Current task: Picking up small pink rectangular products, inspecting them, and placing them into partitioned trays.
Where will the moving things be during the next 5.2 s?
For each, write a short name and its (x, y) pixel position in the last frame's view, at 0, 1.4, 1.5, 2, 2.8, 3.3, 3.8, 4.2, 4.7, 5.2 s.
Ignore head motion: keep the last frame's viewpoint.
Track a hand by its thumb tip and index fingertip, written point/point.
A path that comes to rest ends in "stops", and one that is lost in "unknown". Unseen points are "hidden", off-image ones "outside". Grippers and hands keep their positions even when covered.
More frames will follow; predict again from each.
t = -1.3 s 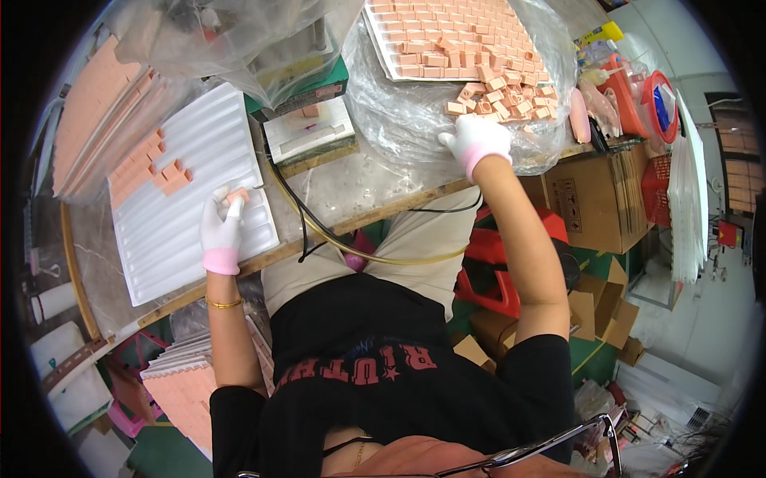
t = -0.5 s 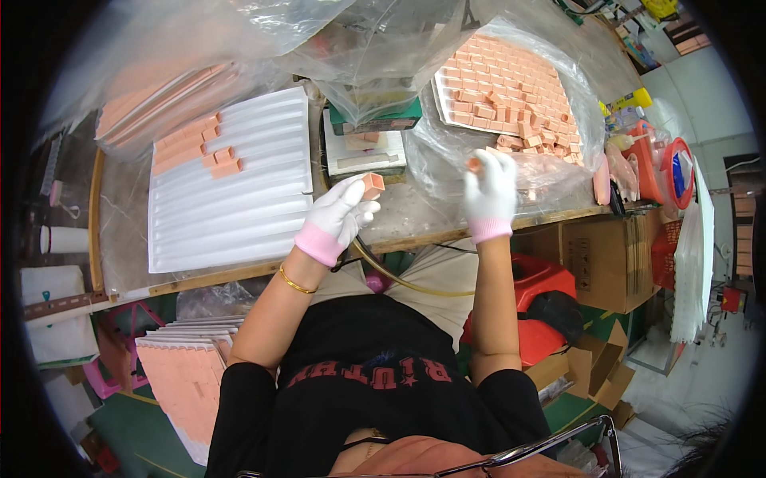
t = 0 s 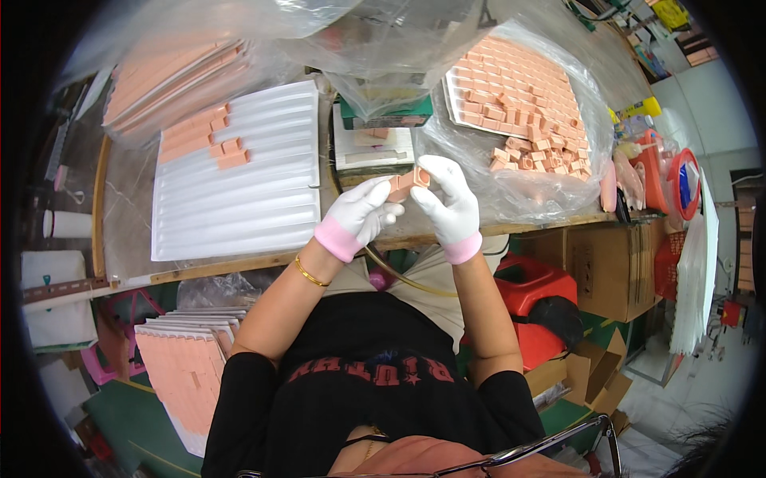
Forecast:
pink rectangular insert: hidden hidden hidden hidden hidden (495, 152) (482, 156) (425, 177) (384, 180) (389, 135)
pink rectangular sleeve: hidden hidden hidden hidden hidden hidden (216, 157) (243, 157) (373, 185) hidden
left hand: (380, 184)/(399, 179) (434, 218)/(440, 185) (464, 228)/(471, 193) (475, 214)/(471, 176) (468, 198)/(469, 160) (305, 185)/(300, 167) (223, 175)/(222, 156) (250, 171)/(241, 153) (383, 200)/(379, 167) (350, 141)/(338, 109)
right hand: (415, 193)/(420, 162) (475, 182)/(486, 163) (482, 207)/(489, 192) (541, 191)/(552, 179) (532, 191)/(540, 181) (488, 161)/(504, 148) (480, 165)/(485, 144) (429, 184)/(435, 157) (385, 199)/(383, 166) (373, 138)/(380, 121)

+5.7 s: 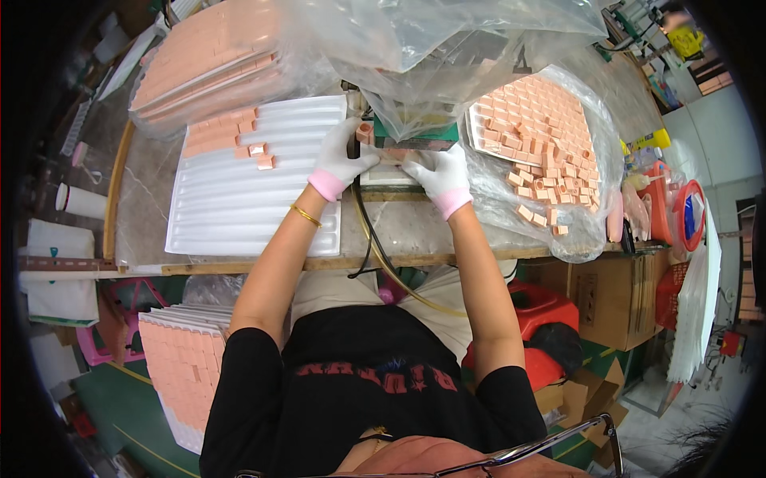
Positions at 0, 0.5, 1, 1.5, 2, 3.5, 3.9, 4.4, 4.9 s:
bunch of assembled pink pieces: (389, 154) (386, 153) (394, 179) (245, 273) (186, 430) (165, 388) (165, 388) hidden hidden
left hand: (375, 156)/(365, 127) (386, 158)/(371, 127) (397, 190)/(398, 174) (257, 292)/(248, 272) (187, 425)/(181, 427) (156, 389)/(158, 392) (150, 383)/(155, 381) (193, 229)/(186, 219) (249, 142)/(237, 149)
right hand: (406, 166)/(414, 148) (400, 168)/(406, 145) (412, 202)/(408, 187) (409, 221)/(405, 202) (401, 215)/(396, 199) (298, 299)/(281, 264) (304, 299)/(289, 269) (336, 296)/(324, 264) (519, 207)/(523, 195)

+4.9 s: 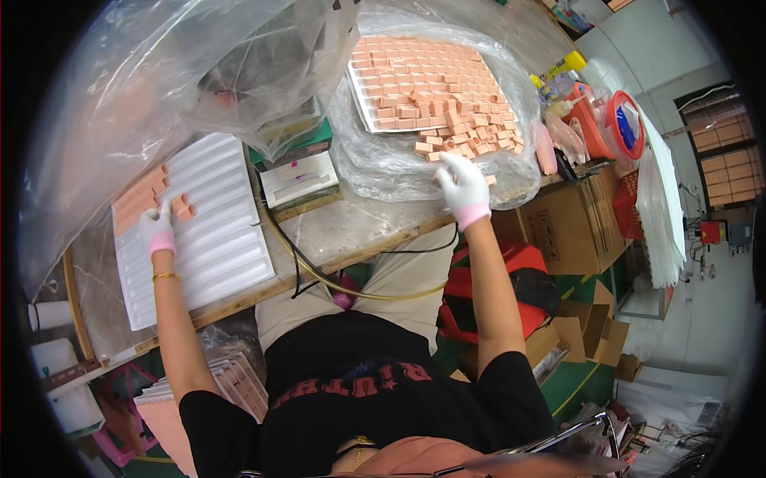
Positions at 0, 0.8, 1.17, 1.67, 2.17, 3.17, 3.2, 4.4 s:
pink rectangular sleeve: (163, 203) (302, 207) (308, 199) hidden hidden hidden hidden hidden
pink rectangular insert: (445, 172) (311, 202) (317, 195) (296, 168) hidden hidden hidden hidden
pink rectangular sleeve: hidden (171, 210) (171, 210) (177, 207) (307, 201) hidden hidden hidden
pink rectangular insert: hidden hidden hidden (439, 176) (370, 182) (301, 172) (301, 172) hidden
pink rectangular sleeve: hidden (178, 216) (178, 216) (178, 216) (178, 216) (171, 216) (172, 213) (303, 169)
left hand: (167, 204)/(160, 215) (294, 196)/(296, 195) (293, 198)/(305, 199) (196, 210)/(179, 219) (304, 192)/(307, 187) (184, 204)/(172, 211) (185, 202)/(173, 209) (192, 204)/(187, 192)
right hand: (434, 173)/(435, 161) (322, 212)/(307, 189) (306, 218)/(307, 194) (321, 168)/(333, 152) (371, 200)/(371, 176) (313, 169)/(324, 153) (335, 161)/(344, 148) (324, 169)/(335, 162)

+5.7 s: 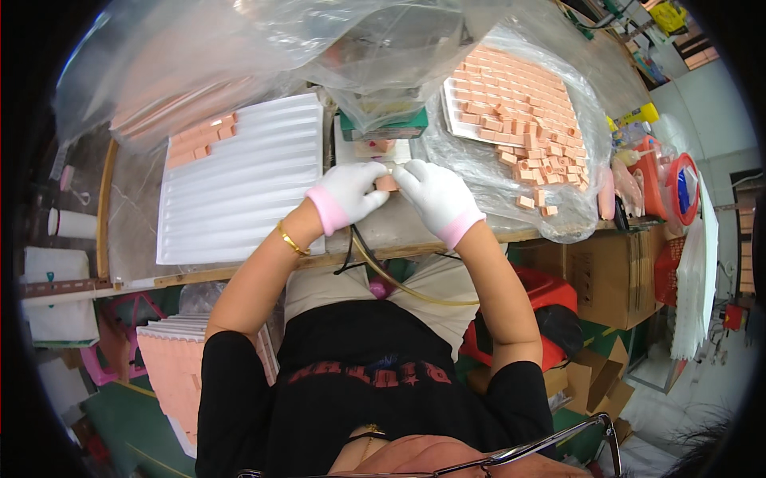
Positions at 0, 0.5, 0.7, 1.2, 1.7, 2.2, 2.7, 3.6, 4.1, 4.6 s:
pink rectangular piece: (387, 183) (417, 146) (380, 151) hidden hidden hidden hidden hidden hidden hidden
pink rectangular piece: hidden hidden hidden (503, 115) (373, 183) (395, 187) (388, 146) hidden hidden hidden
bunch of assembled pink pieces: hidden hidden hidden hidden hidden hidden (352, 127) (363, 137) (372, 178) (171, 386)
pair of assembled pink pieces: hidden hidden hidden hidden hidden hidden hidden (387, 146) (399, 177) (309, 199)
left hand: (384, 194)/(386, 172) (228, 142)/(213, 132) (171, 161)/(158, 165) (184, 152)/(182, 154) (371, 191)/(369, 165) (382, 196)/(377, 163) (339, 146)/(333, 114) (386, 159)/(371, 121) (390, 195)/(376, 162) (188, 379)/(166, 371)
right hand: (409, 194)/(399, 166) (417, 154)/(429, 146) (390, 151)/(402, 139) (492, 138)/(497, 123) (392, 190)/(381, 167) (397, 198)/(400, 175) (386, 159)/(399, 149) (393, 161)/(397, 133) (383, 200)/(385, 161) (310, 226)/(296, 182)

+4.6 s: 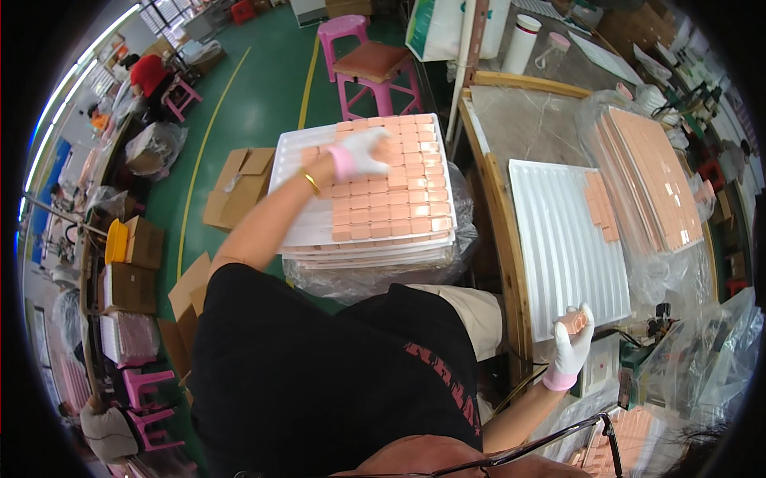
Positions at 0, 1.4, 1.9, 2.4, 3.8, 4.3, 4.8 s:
bunch of assembled pink pieces: (385, 149) (310, 143) (307, 155) (307, 155) (307, 155) (307, 155) hidden
pair of assembled pink pieces: (573, 323) (559, 328) (414, 249) (348, 217) (318, 133) hidden hidden
left hand: (390, 172)/(394, 143) (301, 145)/(314, 134) (395, 192)/(405, 197) (345, 198)/(349, 197) (316, 97)/(312, 111) (283, 122)/(299, 121) (446, 108)/(446, 96)
right hand: (557, 327)/(581, 307) (541, 331)/(568, 309) (405, 264)/(421, 229) (343, 226)/(349, 191) (464, 254)/(488, 229) (485, 264)/(509, 240) (517, 319)/(546, 305)

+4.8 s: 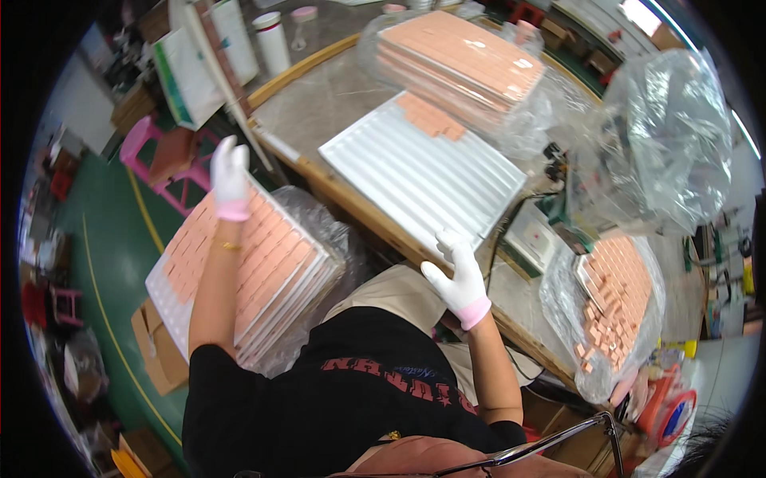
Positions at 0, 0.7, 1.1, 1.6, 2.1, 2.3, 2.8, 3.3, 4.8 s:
pink rectangular piece: hidden (589, 328) (582, 313) (535, 259) (525, 251) (540, 248) hidden hidden hidden
pink rectangular insert: hidden hidden hidden hidden hidden hidden (607, 280) (613, 286) (541, 291)
left hand: (240, 153)/(235, 142) (413, 114)/(394, 105) (434, 164)/(443, 155) (529, 246)/(526, 248) (520, 242)/(519, 251) (462, 158)/(467, 147) (447, 135)/(455, 130) (451, 137)/(454, 128) (533, 247)/(530, 232)
right hand: (427, 268)/(441, 236) (580, 332)/(588, 328) (577, 317)/(589, 316) (542, 271)/(553, 262) (518, 257)/(528, 249) (537, 247)/(546, 246) (604, 284)/(615, 278) (611, 289)/(617, 283) (552, 285)/(558, 279)

